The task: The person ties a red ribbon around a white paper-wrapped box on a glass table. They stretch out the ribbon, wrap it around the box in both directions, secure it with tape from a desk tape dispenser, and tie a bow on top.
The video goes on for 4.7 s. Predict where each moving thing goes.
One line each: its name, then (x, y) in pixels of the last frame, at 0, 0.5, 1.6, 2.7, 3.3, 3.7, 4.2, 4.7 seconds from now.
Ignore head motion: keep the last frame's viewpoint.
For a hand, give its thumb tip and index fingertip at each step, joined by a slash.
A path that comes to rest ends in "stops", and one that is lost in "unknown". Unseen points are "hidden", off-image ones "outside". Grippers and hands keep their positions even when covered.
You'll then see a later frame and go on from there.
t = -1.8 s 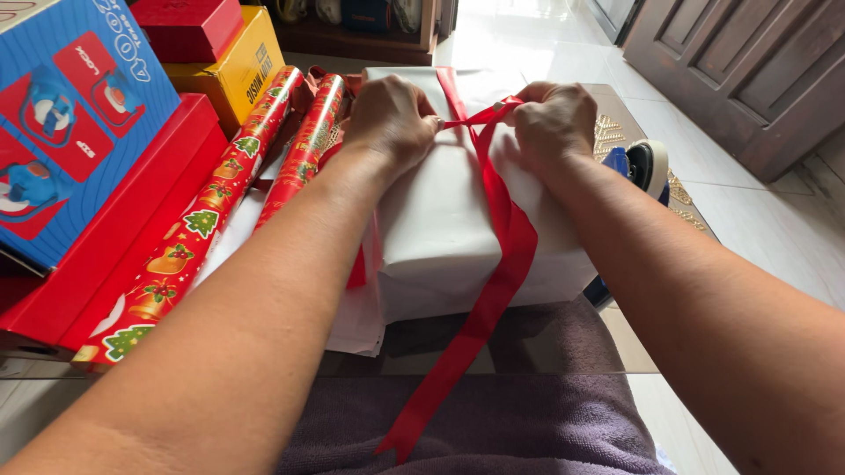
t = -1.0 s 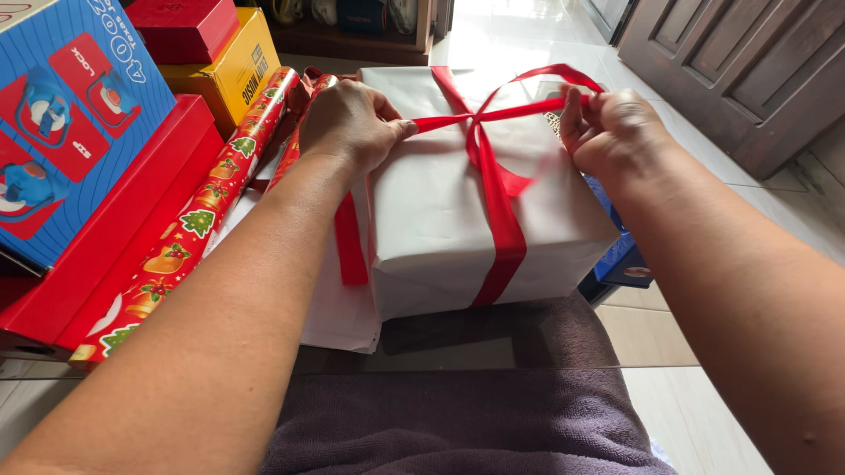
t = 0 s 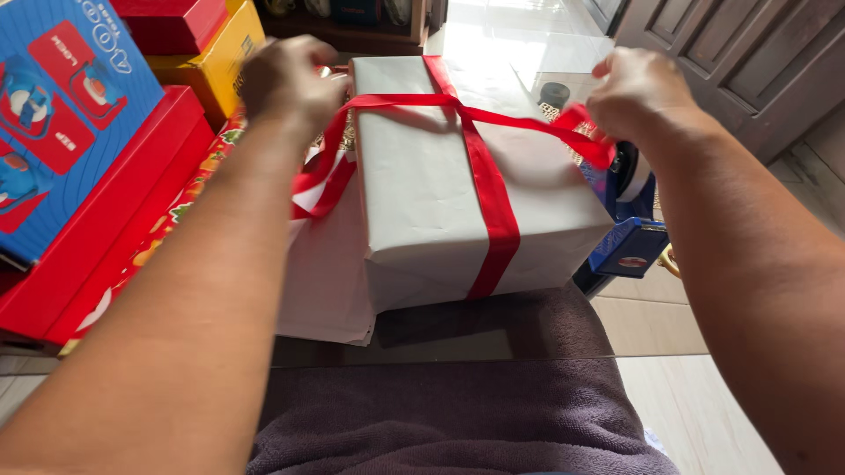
red satin ribbon: (465, 113) (470, 113) (465, 119) (472, 118) (473, 118) (475, 117) (497, 101) (496, 98)
left hand: (338, 83)/(332, 69) (431, 107)/(438, 112) (419, 120)/(416, 125) (426, 18)/(445, 41) (414, 55)/(416, 72) (407, 67)/(430, 55) (469, 87)/(473, 80) (471, 96)/(473, 90)
right hand: (602, 96)/(595, 73) (492, 112)/(496, 109) (488, 120)/(493, 116) (497, 133)/(500, 127) (491, 122)/(493, 116) (480, 125)/(481, 117) (492, 66)/(493, 70) (487, 82)/(484, 98)

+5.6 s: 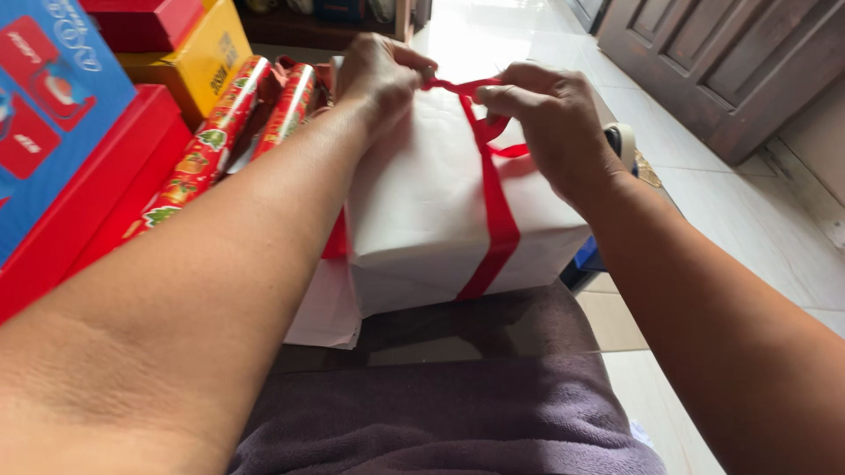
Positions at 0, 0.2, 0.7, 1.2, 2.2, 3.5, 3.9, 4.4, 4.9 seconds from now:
red satin ribbon: (470, 103) (451, 133) (455, 133) (453, 148) (465, 184) (462, 118) (462, 120) (451, 127) (466, 133)
left hand: (424, 75)/(438, 68) (428, 71)/(434, 68) (431, 99)/(443, 89) (434, 100)/(442, 92) (430, 82)/(446, 78) (388, 95)/(398, 109) (404, 88)/(399, 93) (439, 87)/(437, 88) (467, 104)/(467, 107)
right hand: (485, 99)/(478, 112) (449, 180)/(463, 189) (568, 95)/(584, 84) (566, 70)/(559, 33) (461, 151)/(456, 144) (490, 96)/(495, 105) (495, 107)/(500, 112) (453, 166)/(460, 161) (462, 102)/(462, 103)

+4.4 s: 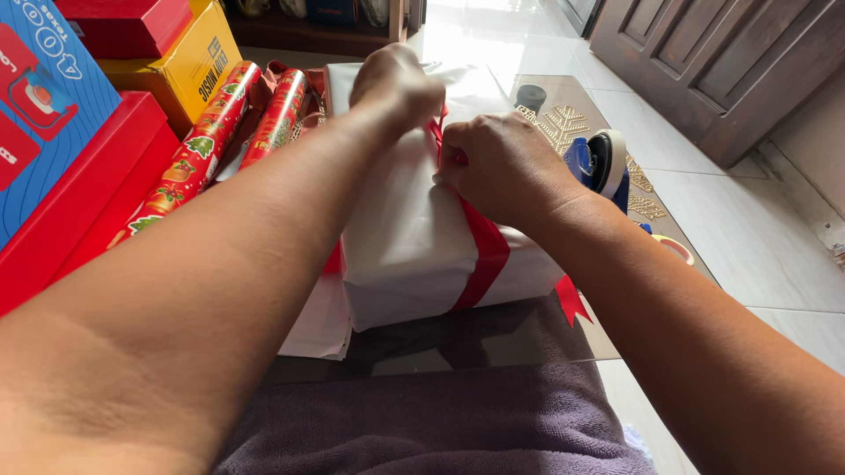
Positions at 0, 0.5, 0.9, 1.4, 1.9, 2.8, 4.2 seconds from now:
red satin ribbon: (440, 135) (455, 140) (455, 134) (450, 140) (452, 152) (446, 148) (449, 116)
left hand: (427, 93)/(425, 94) (455, 110)/(456, 113) (440, 106)/(454, 105) (446, 115)/(433, 86) (455, 122)/(443, 83) (447, 126)/(441, 121) (370, 123)/(366, 120)
right hand: (442, 175)/(449, 170) (450, 110)/(450, 111) (447, 80)/(453, 87) (443, 91)/(449, 94) (448, 91)/(455, 96) (454, 131)/(450, 88) (558, 73)/(550, 86)

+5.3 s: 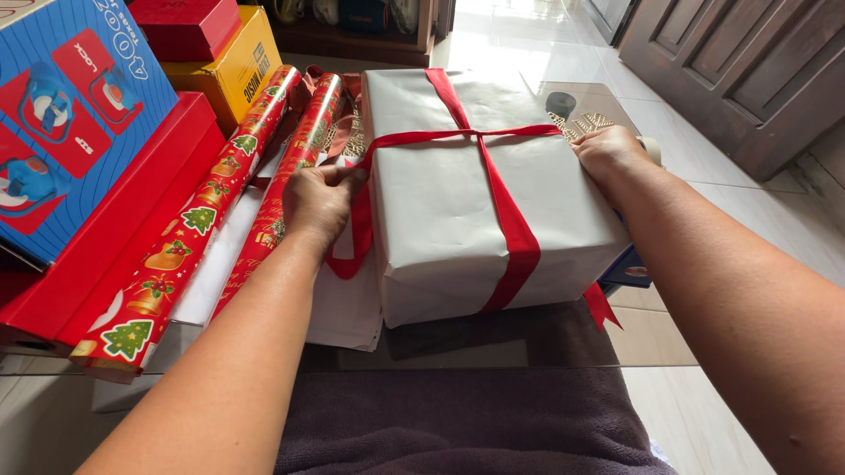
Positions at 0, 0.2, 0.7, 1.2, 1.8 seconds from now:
left hand: (365, 173)/(360, 174) (363, 175)/(362, 181) (365, 182)/(366, 186) (358, 177)/(358, 183) (338, 163)/(332, 155)
right hand: (570, 151)/(567, 153) (564, 149)/(564, 152) (571, 150)/(567, 151) (571, 144)/(568, 150) (581, 140)/(579, 137)

